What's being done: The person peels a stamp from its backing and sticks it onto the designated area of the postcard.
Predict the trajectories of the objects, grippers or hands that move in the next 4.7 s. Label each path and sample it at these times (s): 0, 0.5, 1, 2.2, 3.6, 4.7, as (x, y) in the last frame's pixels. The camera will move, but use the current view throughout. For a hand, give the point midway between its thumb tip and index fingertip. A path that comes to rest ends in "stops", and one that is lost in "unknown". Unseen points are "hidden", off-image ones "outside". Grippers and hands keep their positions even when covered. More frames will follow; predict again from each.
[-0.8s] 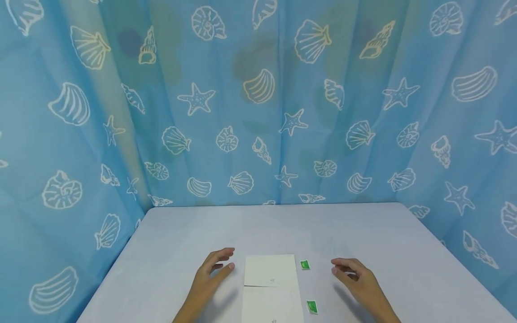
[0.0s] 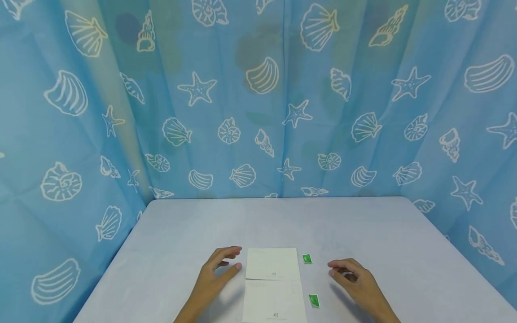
green postage stamp: (314, 301) (314, 301) (314, 301) (315, 299) (316, 289) (307, 276)
left hand: (246, 251) (249, 254) (255, 260) (256, 262) stops
right hand: (330, 262) (326, 266) (323, 272) (316, 290) (318, 281) (312, 270)

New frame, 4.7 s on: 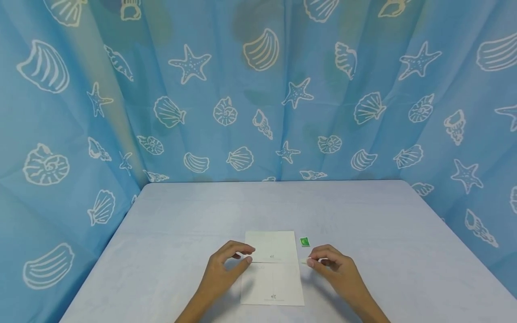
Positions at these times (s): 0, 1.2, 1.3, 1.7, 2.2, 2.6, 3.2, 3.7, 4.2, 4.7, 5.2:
green postage stamp: (305, 261) (302, 256) (301, 255) (298, 254) (294, 252) stops
left hand: (257, 249) (267, 249) (268, 249) (270, 246) (277, 245) (279, 243) (283, 245) stops
right hand: (310, 256) (308, 251) (308, 251) (305, 250) (300, 249) stops

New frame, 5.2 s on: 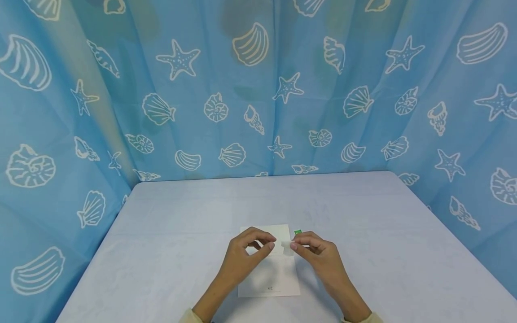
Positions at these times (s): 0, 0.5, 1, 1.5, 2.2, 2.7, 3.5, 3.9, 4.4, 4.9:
green postage stamp: (286, 244) (286, 244) (287, 244) (286, 244) (283, 247) (278, 245) (274, 245) stops
small white stamp backing paper: hidden hidden hidden hidden hidden (283, 252) (294, 248) (309, 251) (316, 250) hidden
right hand: (293, 241) (294, 241) (294, 241) (294, 243) (292, 246) (290, 249) (300, 246) (314, 247) (322, 247) (305, 242)

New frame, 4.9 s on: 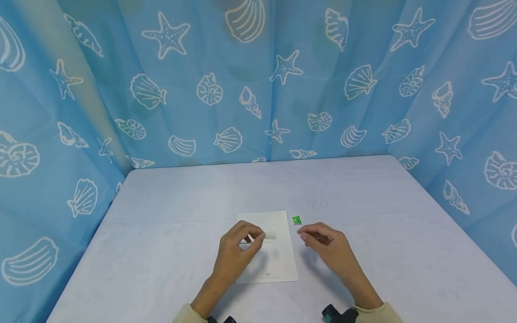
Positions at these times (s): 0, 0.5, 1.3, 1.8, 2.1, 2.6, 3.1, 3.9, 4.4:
green postage stamp: (270, 236) (274, 239) (277, 238) (275, 239) (278, 237) (280, 234) (284, 229) (286, 221) (285, 214)
left hand: (268, 232) (272, 237) (274, 237) (273, 239) (273, 235) (249, 222) (243, 225) (243, 229) (242, 229)
right hand: (303, 230) (280, 239) (283, 237) (282, 239) (283, 236) (286, 233) (289, 228) (292, 220) (291, 214)

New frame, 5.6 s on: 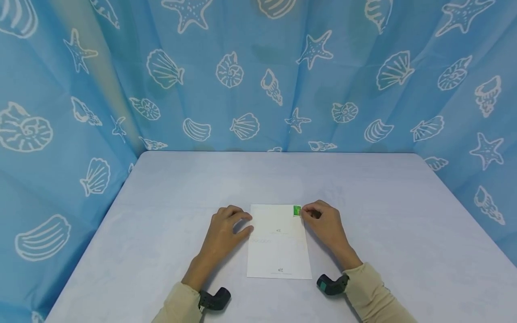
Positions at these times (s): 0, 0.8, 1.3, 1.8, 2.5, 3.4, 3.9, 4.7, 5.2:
green postage stamp: (318, 214) (318, 214) (318, 214) (318, 214) (318, 214) (318, 214) (318, 214) (315, 207) (317, 202)
right hand: (304, 210) (304, 209) (302, 209) (299, 214) (301, 213) (299, 215) (312, 206) stops

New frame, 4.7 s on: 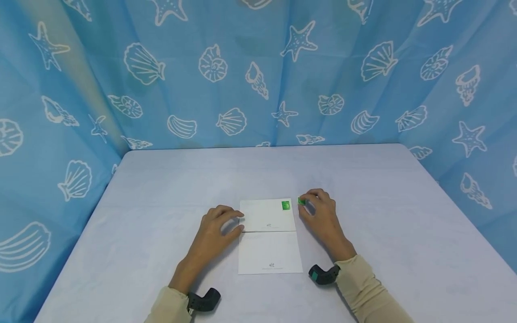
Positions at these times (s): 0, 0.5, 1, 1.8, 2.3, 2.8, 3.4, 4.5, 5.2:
green postage stamp: (302, 202) (302, 198) (302, 200) (302, 205) (301, 207) (300, 209) (297, 211) (293, 215) (291, 218)
left hand: (248, 220) (248, 218) (247, 215) (252, 215) (256, 216) (257, 216) (260, 218) (263, 219) (265, 220)
right hand: (302, 202) (304, 201) (307, 200) (308, 204) (307, 206) (306, 208) (303, 210) (300, 214) (299, 218)

